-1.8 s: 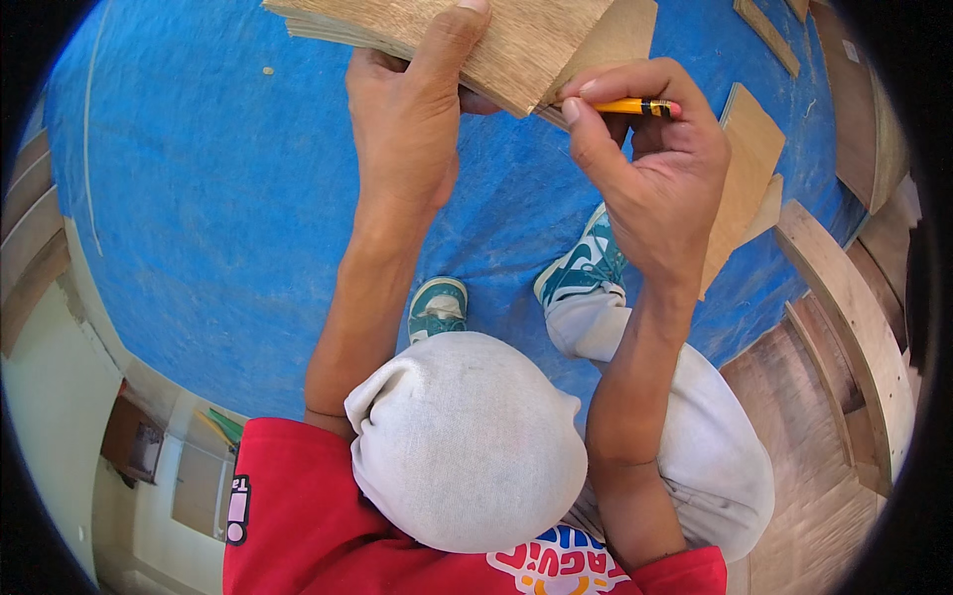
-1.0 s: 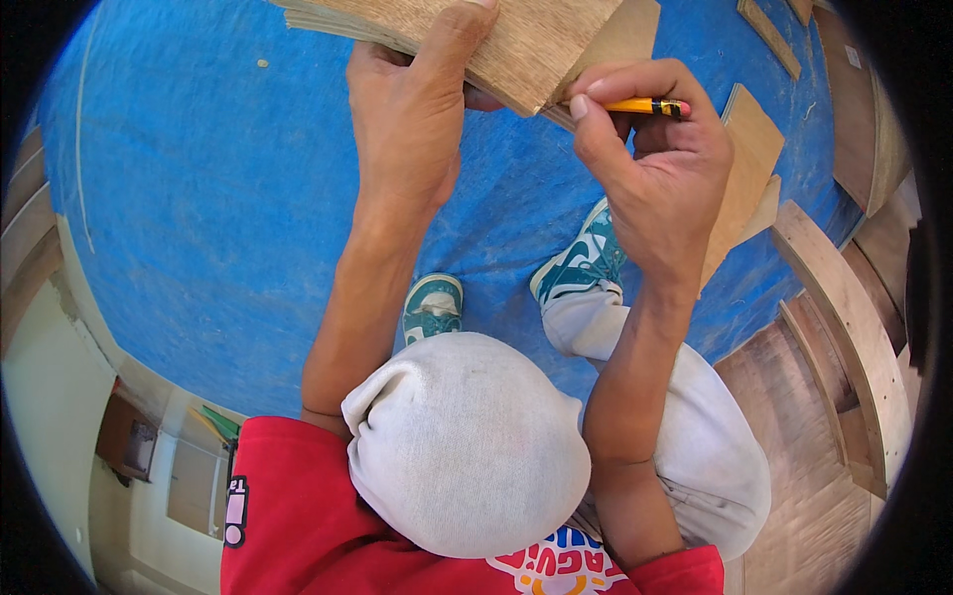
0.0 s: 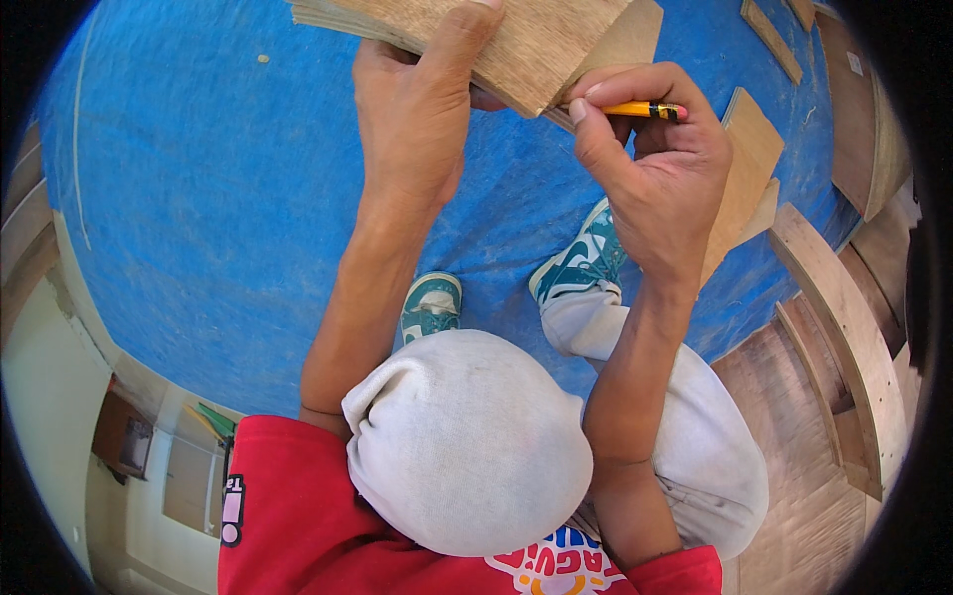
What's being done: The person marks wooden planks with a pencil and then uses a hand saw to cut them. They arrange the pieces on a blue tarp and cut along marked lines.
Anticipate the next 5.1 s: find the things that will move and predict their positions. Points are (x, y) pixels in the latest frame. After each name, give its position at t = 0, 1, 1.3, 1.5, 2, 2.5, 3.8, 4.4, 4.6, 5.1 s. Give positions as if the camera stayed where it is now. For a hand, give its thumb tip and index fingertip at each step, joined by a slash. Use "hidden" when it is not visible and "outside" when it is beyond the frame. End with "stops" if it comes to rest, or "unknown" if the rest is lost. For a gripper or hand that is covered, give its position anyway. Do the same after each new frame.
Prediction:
long plywood plank: (514, 30) (507, 28) (506, 28) (505, 28) (499, 22) outside (364, 17) (340, 19) (351, 16) (391, 10)
short plywood board: (627, 40) (621, 40) (622, 40) (622, 40) (618, 39) (526, 59) (484, 81) (495, 133) (493, 130) (518, 79)
short yellow pencil: (628, 109) (623, 106) (630, 108) (624, 106) (612, 107) (603, 133) (580, 144) (600, 170) (600, 170) (583, 156)
left hand: outside outside outside outside (461, 6)/outside (412, 73)/(426, 62) (307, 137)/(328, 124) (278, 132)/(306, 113) (289, 132)/(314, 112) (346, 123)/(360, 106)
right hand: (575, 104)/(591, 99) (570, 102)/(586, 96) (574, 102)/(592, 93) (570, 102)/(584, 91) (558, 102)/(574, 92) (609, 109)/(587, 84) (545, 124)/(558, 111) (575, 153)/(587, 131) (571, 152)/(584, 130) (549, 138)/(558, 123)

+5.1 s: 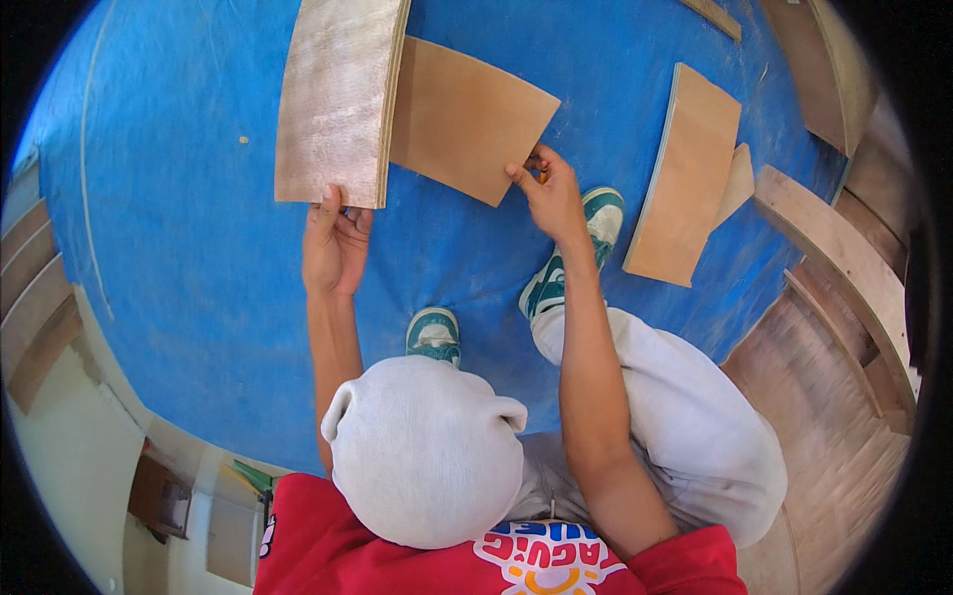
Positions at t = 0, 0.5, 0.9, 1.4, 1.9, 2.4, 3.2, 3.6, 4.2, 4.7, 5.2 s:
long plywood plank: (340, 86) (326, 86) (318, 68) (343, 75) (397, 75) (346, 78) (383, 83) (381, 95) (378, 99) (402, 111) (404, 116)
short plywood board: (465, 119) (475, 126) (466, 120) (470, 119) (493, 122) (480, 120) (506, 133) (506, 133) (494, 146) (470, 208) (473, 214)
short yellow pencil: (542, 174) (546, 165) (549, 157) (547, 154) (545, 152) hidden hidden (602, 184) (572, 147) (570, 144) (576, 141)
left hand: (324, 187)/(335, 170) (310, 207)/(316, 179) (322, 175)/(325, 146) (359, 159)/(361, 139) (404, 178)/(397, 154) (377, 199)/(370, 163) (409, 137)/(395, 128) (319, 207)/(236, 123) (380, 128)/(351, 98) (397, 155)/(381, 134) (397, 162)/(380, 141)
right hand: (506, 165)/(514, 148) (555, 126)/(544, 111) (557, 105)/(516, 129) (517, 130)/(510, 152) (506, 140)/(522, 143) (515, 142)/(512, 119) (550, 163)/(563, 122) (602, 154)/(598, 121) (527, 130)/(541, 129) (528, 134)/(539, 133) (535, 134)/(551, 131)

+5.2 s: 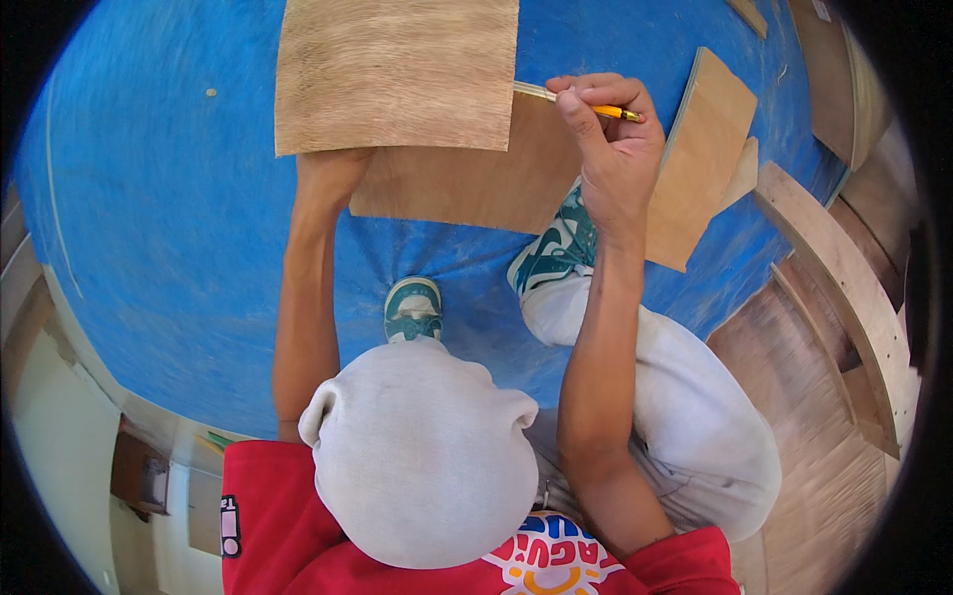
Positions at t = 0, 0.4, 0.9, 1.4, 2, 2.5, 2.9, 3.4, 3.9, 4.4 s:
long plywood plank: (398, 62) (401, 63) (404, 65) stops
left hand: (384, 115)/(365, 90) (381, 123)/(368, 95) (387, 123)/(371, 97) (389, 121)/(377, 97) (393, 121)/(383, 96) (399, 119)/(386, 95) (401, 116)/(388, 91) (404, 117)/(389, 91) (400, 120)/(388, 96) (397, 119)/(383, 93)
right hand: (559, 96)/(579, 95) (561, 94)/(582, 94) (563, 94)/(582, 96) (563, 92)/(581, 94) (569, 92)/(588, 95) (570, 95)/(588, 99) (570, 93)/(590, 96) (574, 95)/(591, 100) (569, 93)/(588, 98) (585, 89)/(591, 89)

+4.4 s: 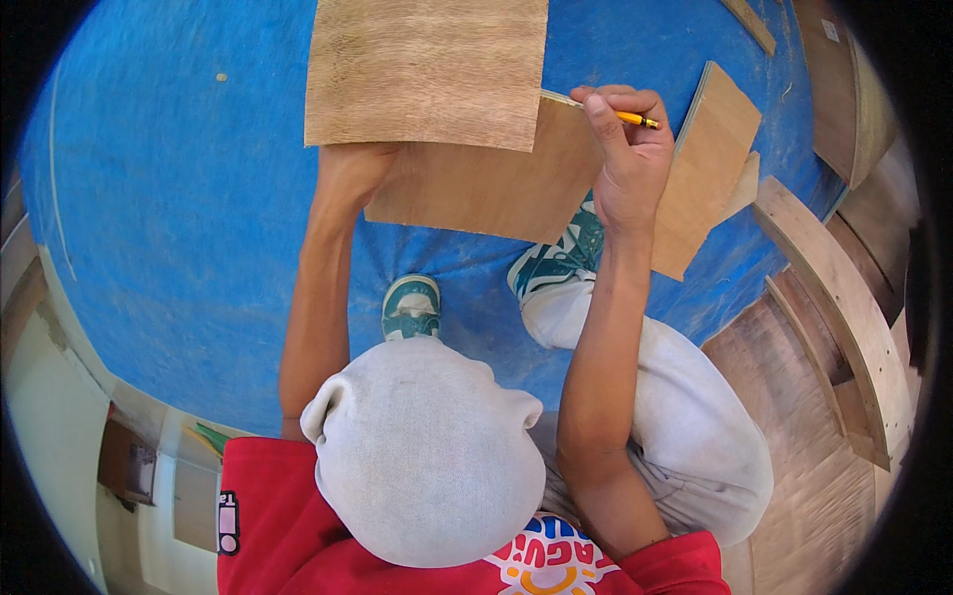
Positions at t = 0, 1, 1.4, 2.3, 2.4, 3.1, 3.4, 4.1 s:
long plywood plank: (426, 62) (407, 13) (399, 43) (408, 53) (406, 53) (397, 50) (400, 48) (414, 44)
short plywood board: (484, 178) (487, 111) (494, 102) stops
short yellow pencil: (625, 116) hidden hidden (538, 76) stops
left hand: (408, 114)/(396, 89) (343, 74)/(345, 82) (353, 129)/(352, 130) (378, 149)/(348, 128) (376, 149)/(346, 128) (369, 150)/(343, 137) (362, 146)/(328, 133) (425, 63)/(332, 10)
right hand: (599, 96)/(604, 97) (538, 50)/(538, 57) (523, 58)/(552, 48) (502, 65)/(533, 44) stops

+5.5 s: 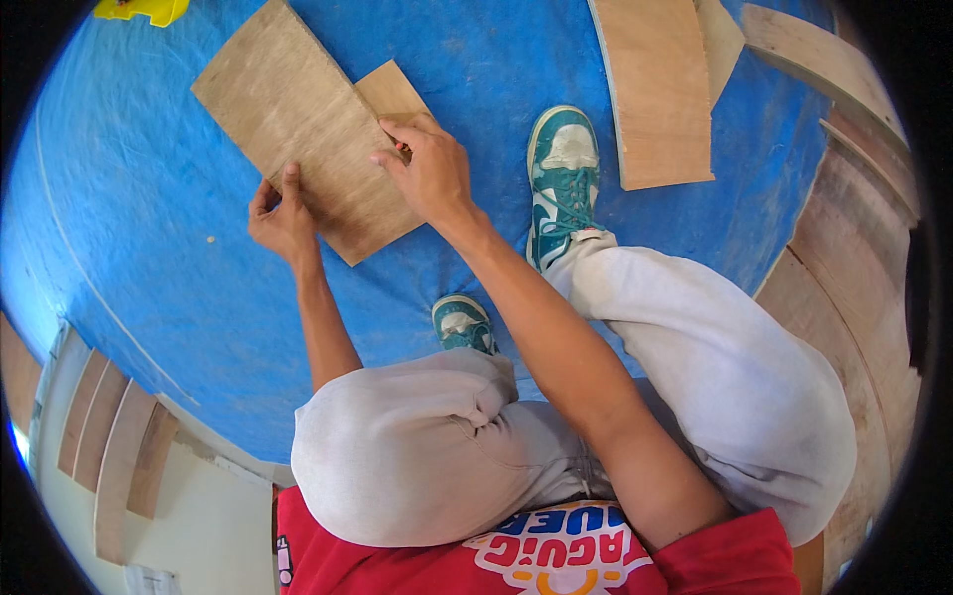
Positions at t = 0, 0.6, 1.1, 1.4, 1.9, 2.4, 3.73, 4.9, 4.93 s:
left hand: (291, 164)/(278, 173) (292, 162)/(280, 169) (291, 163)/(282, 173) (292, 169)/(282, 181) (338, 228)/(337, 229) (345, 233)/(342, 233) (347, 233)/(343, 238) stops
right hand: (373, 157)/(387, 121) (443, 120)/(438, 105) (421, 201)/(475, 163) (410, 217)/(465, 168) (412, 217)/(476, 159) (415, 220)/(473, 155) stops

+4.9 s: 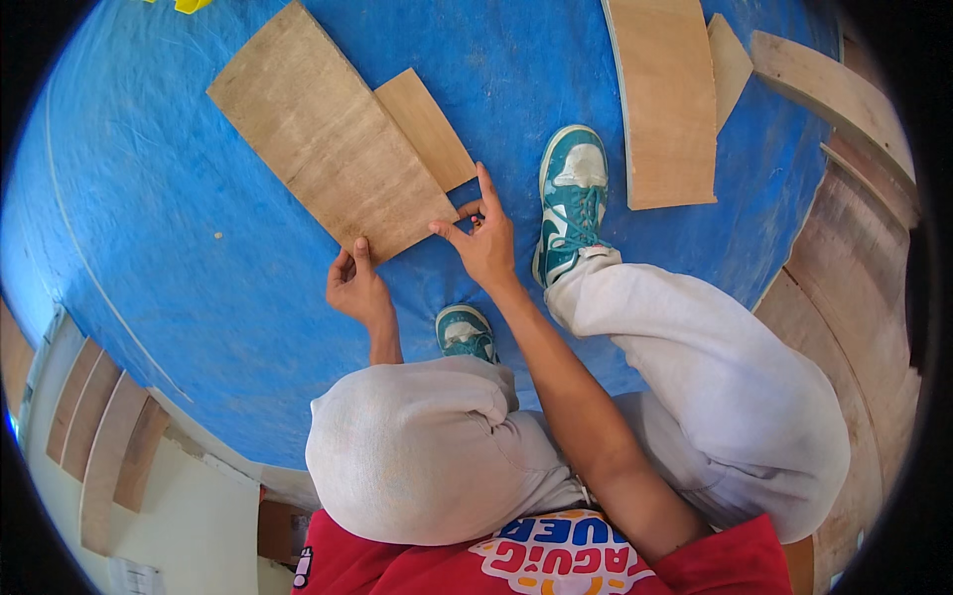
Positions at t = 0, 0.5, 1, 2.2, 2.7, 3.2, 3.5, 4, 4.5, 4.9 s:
long plywood plank: (332, 137) (327, 129) (327, 129) (327, 129) (327, 129) (327, 129) (327, 129) (323, 149) (256, 219) (186, 204)
short yellow pencil: (476, 222) (496, 182) (418, 116) hidden (401, 94) (438, 107) (458, 116) (488, 130) (512, 132) (493, 146)
left hand: (358, 239)/(354, 241) (395, 214)/(319, 187) (419, 208)/(360, 140) (414, 206)/(359, 140) (421, 208)/(360, 142) (419, 210)/(359, 143) (418, 207)/(359, 141) (359, 257)/(341, 256) (245, 329)/(259, 306) (202, 303)/(215, 280)
right hand: (429, 227)/(483, 163) (504, 172)/(493, 178) (408, 119)/(407, 108) (475, 221)/(470, 212) (396, 93)/(396, 84) (405, 112)/(408, 113) (490, 239)/(486, 231) (489, 138)/(494, 121) (494, 131)/(502, 124) (450, 157)/(497, 120)

